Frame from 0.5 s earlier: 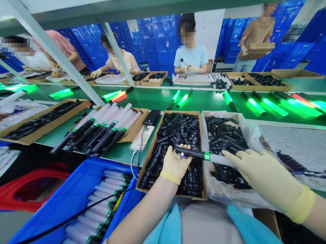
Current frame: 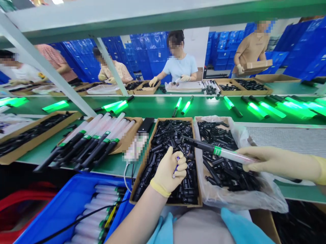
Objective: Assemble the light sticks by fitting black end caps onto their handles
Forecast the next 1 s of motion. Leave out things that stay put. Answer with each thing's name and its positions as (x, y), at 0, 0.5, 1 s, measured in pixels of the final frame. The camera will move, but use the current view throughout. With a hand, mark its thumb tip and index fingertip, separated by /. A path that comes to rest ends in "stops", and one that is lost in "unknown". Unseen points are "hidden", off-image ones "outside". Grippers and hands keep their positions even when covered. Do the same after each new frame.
light stick with black handle: (218, 151) (234, 155) (236, 157)
bunch of blue batteries: (177, 160) (188, 165) (189, 166)
left hand: (174, 147)/(179, 155) (175, 147)/(194, 147) (188, 148)/(197, 150)
right hand: (245, 161)/(232, 154) (269, 163)/(251, 159) (268, 164)/(250, 161)

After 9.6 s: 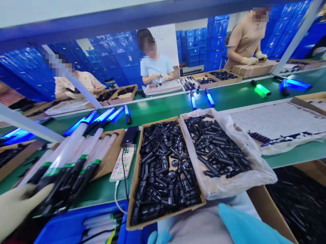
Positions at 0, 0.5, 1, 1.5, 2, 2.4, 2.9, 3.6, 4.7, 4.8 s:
light stick with black handle: hidden hidden (201, 177) (178, 147) (172, 144) (185, 151) (181, 150) (180, 156) (186, 158) (185, 158)
blue battery: hidden hidden hidden hidden (206, 162) (199, 184) (193, 178) (183, 183) hidden hidden

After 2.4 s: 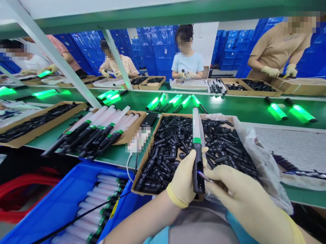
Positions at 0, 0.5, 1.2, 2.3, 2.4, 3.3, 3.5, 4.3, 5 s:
light stick with black handle: (197, 144) (193, 142) (191, 147) (196, 150) (196, 149) (190, 149) (184, 146) (191, 150) (154, 134)
blue battery: (203, 176) (198, 169) (188, 171) hidden hidden (192, 173) (183, 173) (168, 164) (158, 158)
blue battery: hidden hidden hidden hidden hidden hidden (210, 167) (196, 183) (161, 157)
left hand: (194, 149)/(207, 149) (191, 148)/(202, 146) (190, 149)/(198, 155) (195, 153)/(200, 160) (195, 154)/(201, 162) (190, 149)/(196, 158) (184, 148)/(192, 157) (192, 152)/(201, 159) (155, 138)/(163, 136)
right hand: (209, 178)/(204, 178) (204, 175)/(200, 173) (212, 167)/(209, 160) (209, 184)/(196, 179) (206, 189)/(195, 183) (201, 168)/(198, 171) (212, 170)/(209, 166) (202, 179)/(198, 176) (213, 159)/(207, 150)

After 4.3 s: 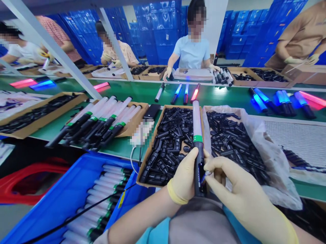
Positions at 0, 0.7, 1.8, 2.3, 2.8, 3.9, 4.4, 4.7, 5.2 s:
light stick with black handle: (198, 144) (160, 127) (192, 140) (196, 141) (195, 139) (215, 96) stops
blue battery: (174, 158) (162, 151) (182, 166) (187, 170) hidden hidden hidden hidden hidden
blue battery: (204, 178) (166, 150) (186, 167) (191, 170) hidden hidden hidden hidden hidden
black plastic cover cap: hidden hidden (197, 156) (204, 161) (190, 168) hidden hidden hidden hidden
light stick with black handle: hidden hidden hidden hidden hidden hidden (112, 128) (113, 122) (207, 136)
left hand: (199, 146)/(209, 153) (159, 130)/(168, 128) (185, 142)/(191, 151) (188, 141)/(197, 153) (184, 141)/(193, 149) (134, 158)/(141, 154) (110, 136)/(111, 134) (113, 131)/(109, 132) (206, 147)/(207, 152)
right hand: (210, 175)/(206, 171) (222, 153)/(214, 144) (200, 161)/(196, 160) (207, 155)/(206, 149) (194, 162)/(189, 150) unknown

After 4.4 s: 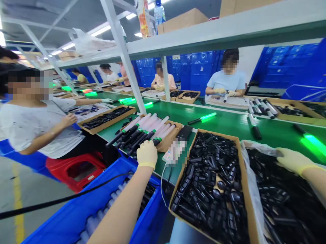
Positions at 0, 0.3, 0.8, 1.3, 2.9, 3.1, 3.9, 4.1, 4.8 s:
light stick with black handle: (157, 140) (160, 135) (260, 176) (270, 176) (257, 174) (251, 173) (290, 191) (297, 200) (299, 203)
blue battery: hidden hidden hidden outside (262, 218) (252, 211) (281, 227) (278, 233) hidden
blue battery: hidden hidden hidden hidden hidden hidden outside (296, 240) hidden
left hand: (155, 147)/(154, 145) (158, 143)/(154, 143) (262, 190)/(260, 196) (272, 188)/(282, 202) (258, 185)/(268, 192) (257, 187)/(263, 192) (292, 198)/(308, 216) (296, 205)/(299, 213) (272, 214)/(269, 194)

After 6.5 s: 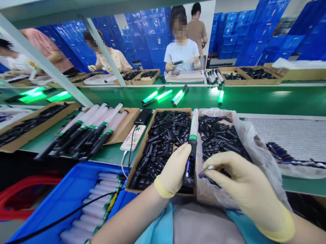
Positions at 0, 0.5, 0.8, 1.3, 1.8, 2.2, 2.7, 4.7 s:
light stick with black handle: (182, 139) (176, 143) (161, 144) (142, 143) (156, 144) (169, 145) (171, 143) hidden
blue battery: hidden hidden hidden (144, 168) (152, 172) hidden hidden hidden
blue battery: (206, 171) (175, 172) (160, 177) (148, 167) (156, 172) hidden hidden hidden
black plastic cover cap: hidden hidden hidden (176, 141) (173, 150) (165, 175) (165, 176) hidden
right hand: (211, 171)/(210, 167) (178, 170)/(175, 167) (168, 179)/(162, 167) (179, 143)/(178, 142) (174, 151)/(171, 149) (172, 167)/(165, 174) (170, 169)/(158, 166) (274, 155)/(275, 158)

